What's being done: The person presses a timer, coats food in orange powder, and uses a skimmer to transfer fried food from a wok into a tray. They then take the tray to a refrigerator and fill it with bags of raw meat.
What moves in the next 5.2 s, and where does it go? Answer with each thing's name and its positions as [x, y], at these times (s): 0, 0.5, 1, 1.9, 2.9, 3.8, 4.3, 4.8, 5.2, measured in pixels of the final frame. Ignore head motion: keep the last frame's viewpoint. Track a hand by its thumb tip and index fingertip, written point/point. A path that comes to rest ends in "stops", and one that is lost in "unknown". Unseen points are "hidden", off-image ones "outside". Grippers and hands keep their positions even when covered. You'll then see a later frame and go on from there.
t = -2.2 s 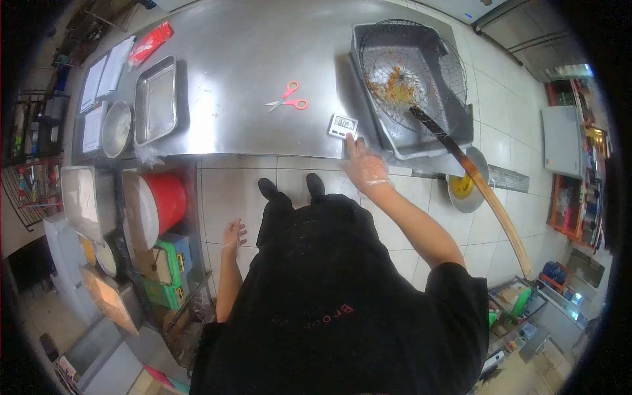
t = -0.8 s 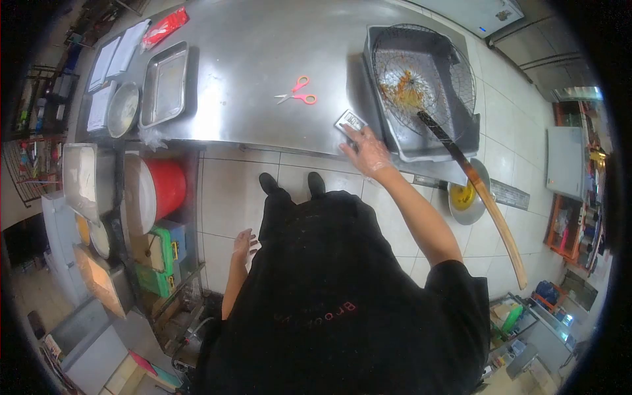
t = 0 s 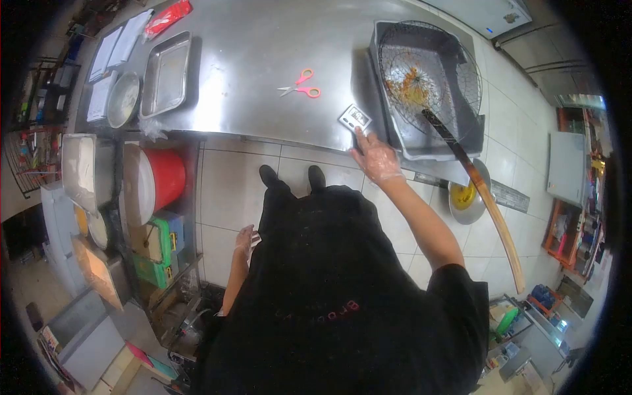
white digital kitchen timer: [354, 118] [349, 132] stops
crumb-stained clear plastic glove: hidden hidden hidden [151, 233] [151, 233] [81, 301] [73, 299] [71, 295] [83, 293]
left hand: [255, 225]/[254, 223] [211, 229]/[219, 229] [146, 285]/[148, 259] [133, 363]/[132, 352] [76, 316]/[76, 314] [85, 318]/[84, 313] [84, 323]/[82, 319] stops
right hand: [354, 148]/[358, 128] [291, 189]/[304, 195] [173, 238]/[170, 220] [127, 350]/[125, 338] [72, 299]/[70, 295] [78, 300]/[77, 294] [69, 297]/[70, 294] [69, 295]/[68, 292] [80, 291]/[79, 287]

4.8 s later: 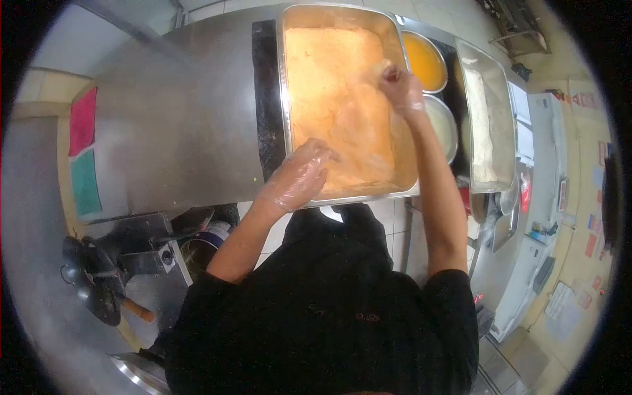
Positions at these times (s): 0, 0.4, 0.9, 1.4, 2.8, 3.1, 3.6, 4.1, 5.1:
crumb-stained clear plastic glove: [371, 79] [354, 114] [426, 101] [426, 347] outside outside [438, 388] [443, 381] [450, 361]
left hand: [325, 168]/[335, 156] [332, 178]/[342, 168] [376, 228]/[383, 213] [423, 356]/[436, 342] [408, 377]/[406, 374] [402, 372]/[399, 371] [426, 370]/[425, 367] [415, 374]/[412, 371] [416, 375]/[413, 373]
right hand: [380, 77]/[384, 74] [370, 116]/[374, 108] [456, 128]/[458, 123] [425, 357]/[428, 355] outside outside [439, 389]/[438, 388] [444, 382]/[444, 381] [444, 369]/[442, 368]

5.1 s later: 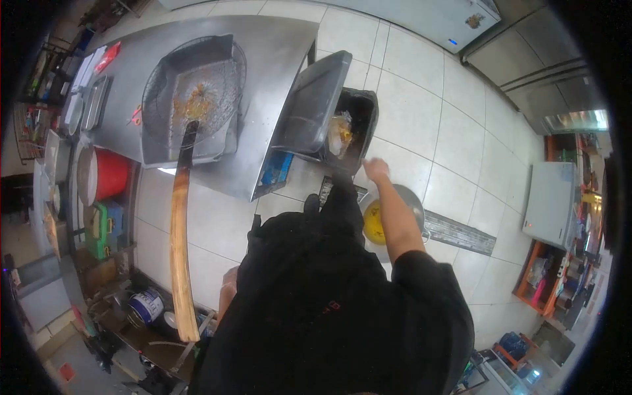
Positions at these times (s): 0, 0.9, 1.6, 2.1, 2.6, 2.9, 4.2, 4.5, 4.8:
left hand: [242, 264]/[241, 264] [219, 279]/[220, 273] [177, 364]/[182, 356] [108, 335]/[111, 334] [67, 275]/[71, 271] [52, 238]/[57, 237] [34, 154]/[38, 153] [40, 145]/[44, 144] [44, 141]/[47, 140]
right hand: [365, 159]/[370, 160] [332, 268]/[339, 269] [179, 357]/[174, 349] [109, 334]/[106, 328] [64, 263]/[70, 275] [43, 228]/[50, 238] [30, 143]/[34, 145] [32, 133]/[36, 137] [35, 127]/[40, 131]

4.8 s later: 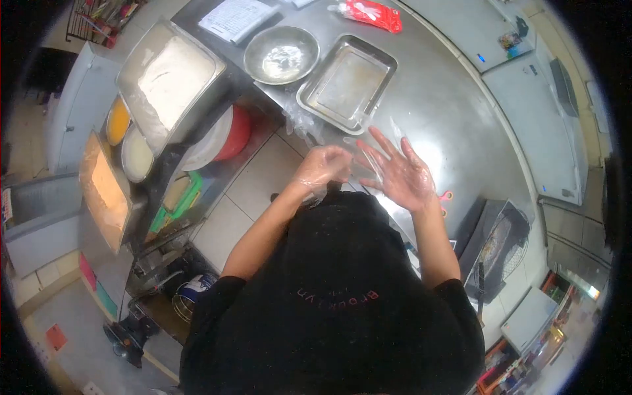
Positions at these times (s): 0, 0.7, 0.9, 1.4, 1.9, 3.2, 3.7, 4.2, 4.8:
left hand: [350, 160]/[351, 159] [358, 165]/[357, 170] [361, 163]/[361, 167] [365, 167]/[363, 171] [348, 149]/[351, 148] [103, 243]/[113, 243] [68, 248]/[71, 249] [84, 237]/[87, 232] [59, 277]/[61, 264]
right hand: [407, 134]/[370, 130] [412, 159]/[381, 150] [425, 157]/[397, 143] [437, 158]/[409, 138] [408, 160]/[378, 145] [96, 237]/[106, 236] [75, 236]/[70, 233] [76, 218]/[75, 215] [65, 257]/[67, 255]

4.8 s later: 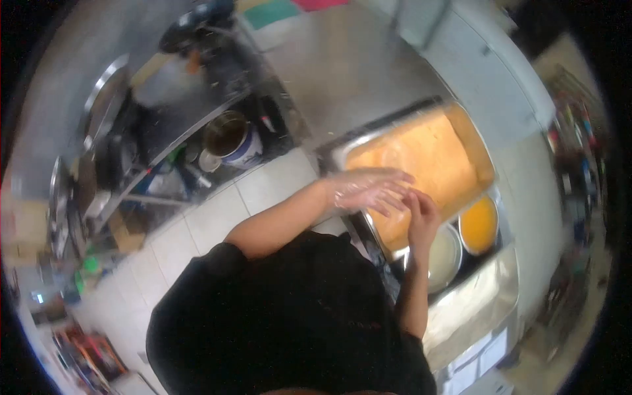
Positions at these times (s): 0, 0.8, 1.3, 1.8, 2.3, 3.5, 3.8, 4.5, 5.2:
left hand: [399, 168]/[412, 181] [362, 221]/[372, 206] [419, 212]/[418, 206] [449, 221]/[447, 219] [435, 229]/[439, 233] [448, 234]/[453, 236] [450, 242]/[453, 236] [456, 247]/[459, 243] [465, 254]/[463, 259]
right hand: [412, 192]/[409, 189] [360, 212]/[369, 201] [415, 214]/[419, 201] [451, 222]/[450, 220] [438, 241]/[445, 235] [433, 252]/[429, 251] [431, 251]/[428, 251] [444, 254]/[431, 261] [450, 263]/[448, 259]

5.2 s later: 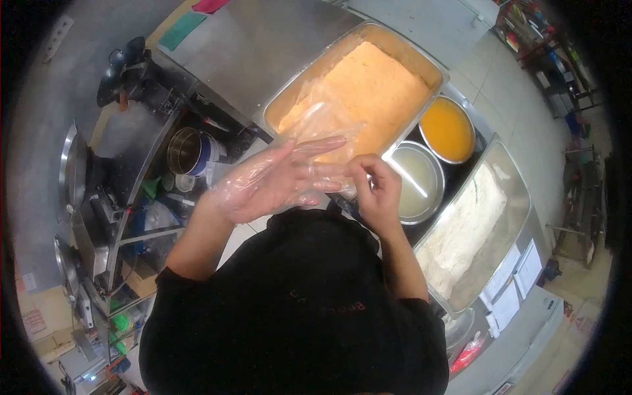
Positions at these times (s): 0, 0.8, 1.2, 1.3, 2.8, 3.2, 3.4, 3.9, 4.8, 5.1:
left hand: [293, 127]/[343, 144] [283, 154]/[324, 150] [222, 188]/[286, 174] [188, 207]/[263, 188] [214, 122]/[283, 112] [256, 131]/[308, 128] [268, 134]/[313, 133] [252, 138]/[292, 142] [182, 252]/[159, 231] [168, 345]/[149, 335]
right hand: [355, 164]/[352, 161] [331, 164]/[337, 162] [301, 187]/[309, 189] [305, 183]/[310, 184] [328, 148]/[319, 151] [332, 131]/[320, 131] [352, 130]/[342, 126] [376, 108]/[365, 115] [233, 233]/[234, 216] [141, 326]/[142, 324]

